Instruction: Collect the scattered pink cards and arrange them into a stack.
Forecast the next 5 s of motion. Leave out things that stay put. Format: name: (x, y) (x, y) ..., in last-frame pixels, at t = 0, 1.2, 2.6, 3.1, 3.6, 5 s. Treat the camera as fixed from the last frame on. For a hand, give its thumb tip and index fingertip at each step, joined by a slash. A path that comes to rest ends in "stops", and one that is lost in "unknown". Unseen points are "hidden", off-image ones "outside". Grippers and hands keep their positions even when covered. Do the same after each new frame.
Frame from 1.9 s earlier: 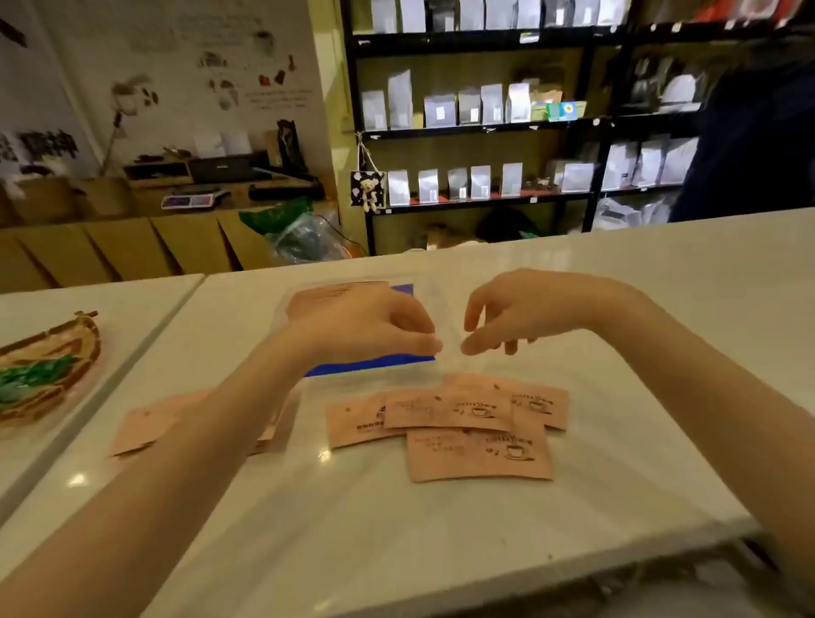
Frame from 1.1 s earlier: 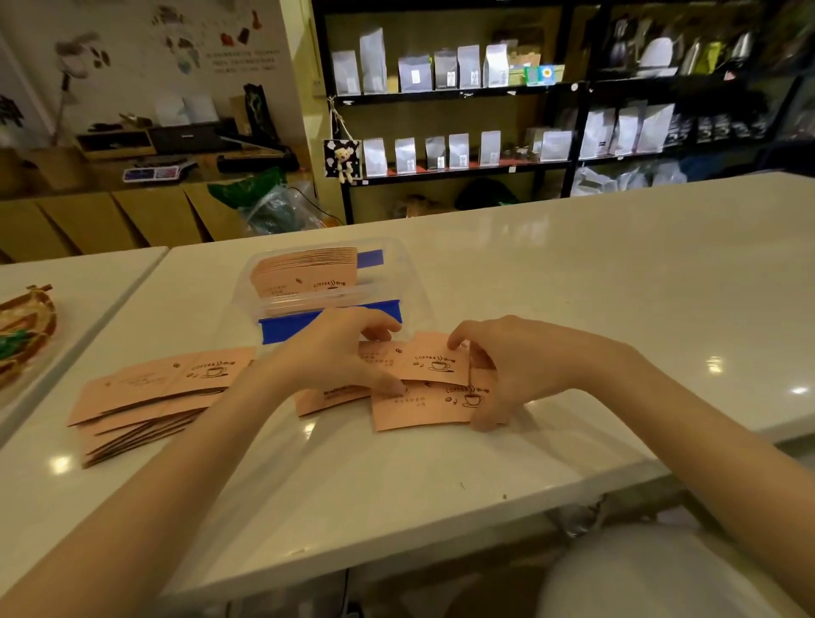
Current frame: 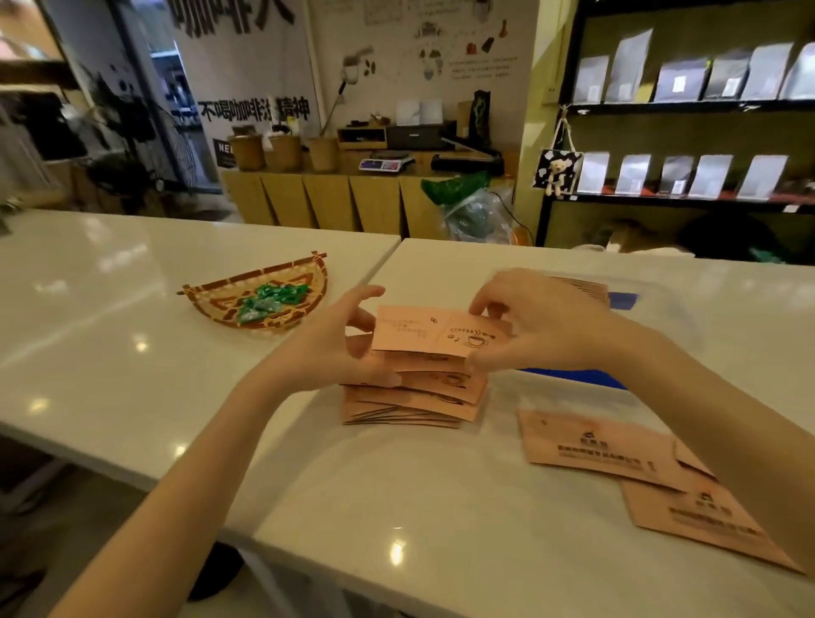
pink card with coffee cup print: (439, 334) (409, 371) hidden hidden hidden hidden
pink card with logo print: (599, 446) (599, 446) (543, 363) (414, 366) hidden hidden
pink card with coffee cup print: (691, 456) (691, 456) (633, 360) (449, 332) (418, 365) hidden
pink card with logo print: (707, 516) (707, 516) (707, 516) (707, 516) (707, 516) (686, 496)
left hand: (406, 379)/(391, 286) (629, 441)/(637, 368) (553, 397)/(555, 318) (418, 383)/(402, 293) (412, 395)/(398, 312) (700, 546)/(679, 458)
right hand: (462, 358)/(459, 315) (646, 403)/(637, 331) (639, 392)/(633, 331) (452, 356)/(446, 309) (420, 381)/(417, 340) (752, 564)/(722, 470)

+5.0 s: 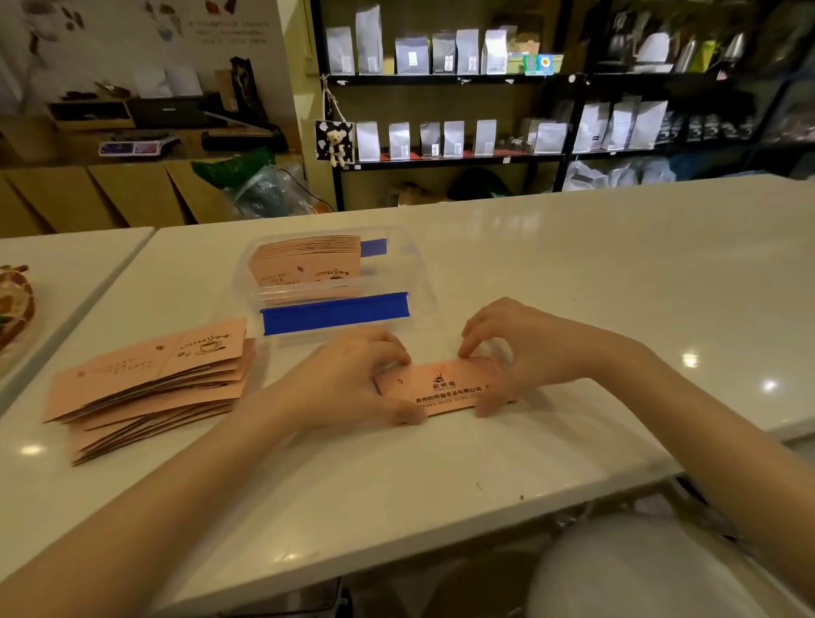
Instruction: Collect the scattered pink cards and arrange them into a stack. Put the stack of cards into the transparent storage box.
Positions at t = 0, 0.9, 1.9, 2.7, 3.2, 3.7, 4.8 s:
pink card with logo print: (443, 386) (281, 321) (179, 376) hidden hidden hidden hidden
stack of pink cards: (155, 389) (155, 389) (155, 389) (151, 382) (144, 387) (145, 406) (356, 341)
left hand: (432, 417)/(422, 359) (241, 350)/(242, 293) (108, 356)/(128, 335) (120, 409)/(142, 373) (112, 429)/(128, 384) (125, 456)/(113, 385) (325, 373)/(318, 321)
right hand: (467, 413)/(450, 357) (286, 338)/(281, 294) (170, 336)/(163, 314) (174, 382)/(181, 369) (179, 404)/(176, 368) (192, 425)/(164, 352) (399, 369)/(392, 313)

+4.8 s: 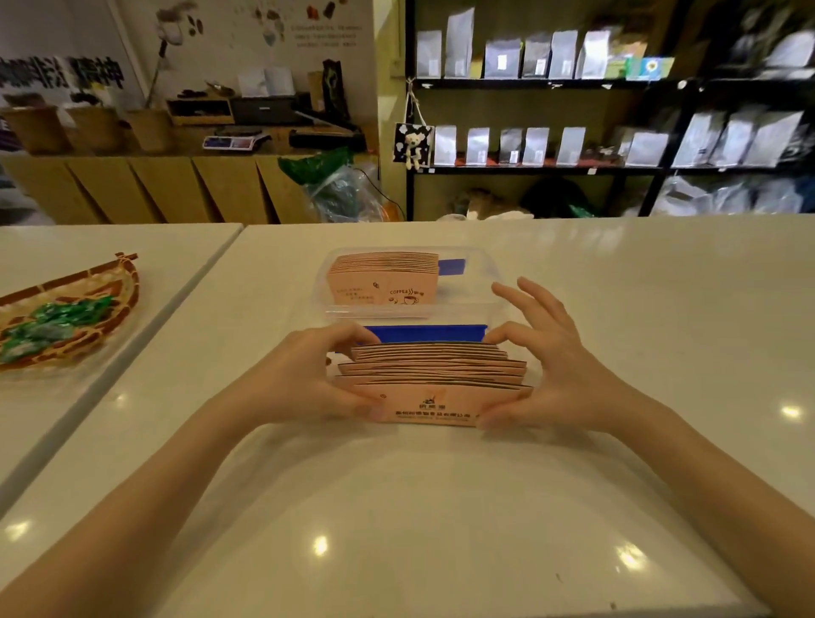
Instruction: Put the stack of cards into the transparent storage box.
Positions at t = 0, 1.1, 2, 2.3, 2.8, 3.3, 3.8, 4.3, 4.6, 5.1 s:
stack of pink cards: (433, 382) (429, 379) (436, 385) (441, 387) (404, 269) (384, 269) (388, 291) stops
left hand: (395, 409)/(393, 350) (412, 401)/(391, 341) (425, 408)/(419, 347) (422, 408)/(422, 348) (369, 284)/(366, 238) (358, 276)/(361, 247) (365, 302)/(368, 271) (356, 296)/(364, 267) (344, 299)/(347, 268) (341, 308)/(346, 272)
right hand: (474, 418)/(470, 349) (466, 415)/(470, 336) (460, 413)/(464, 346) (465, 405)/(463, 358) (439, 271)/(440, 245) (401, 256)/(408, 239) (397, 298)/(410, 260) (417, 309)/(411, 268) (428, 310)/(434, 284) (426, 310)/(435, 291)

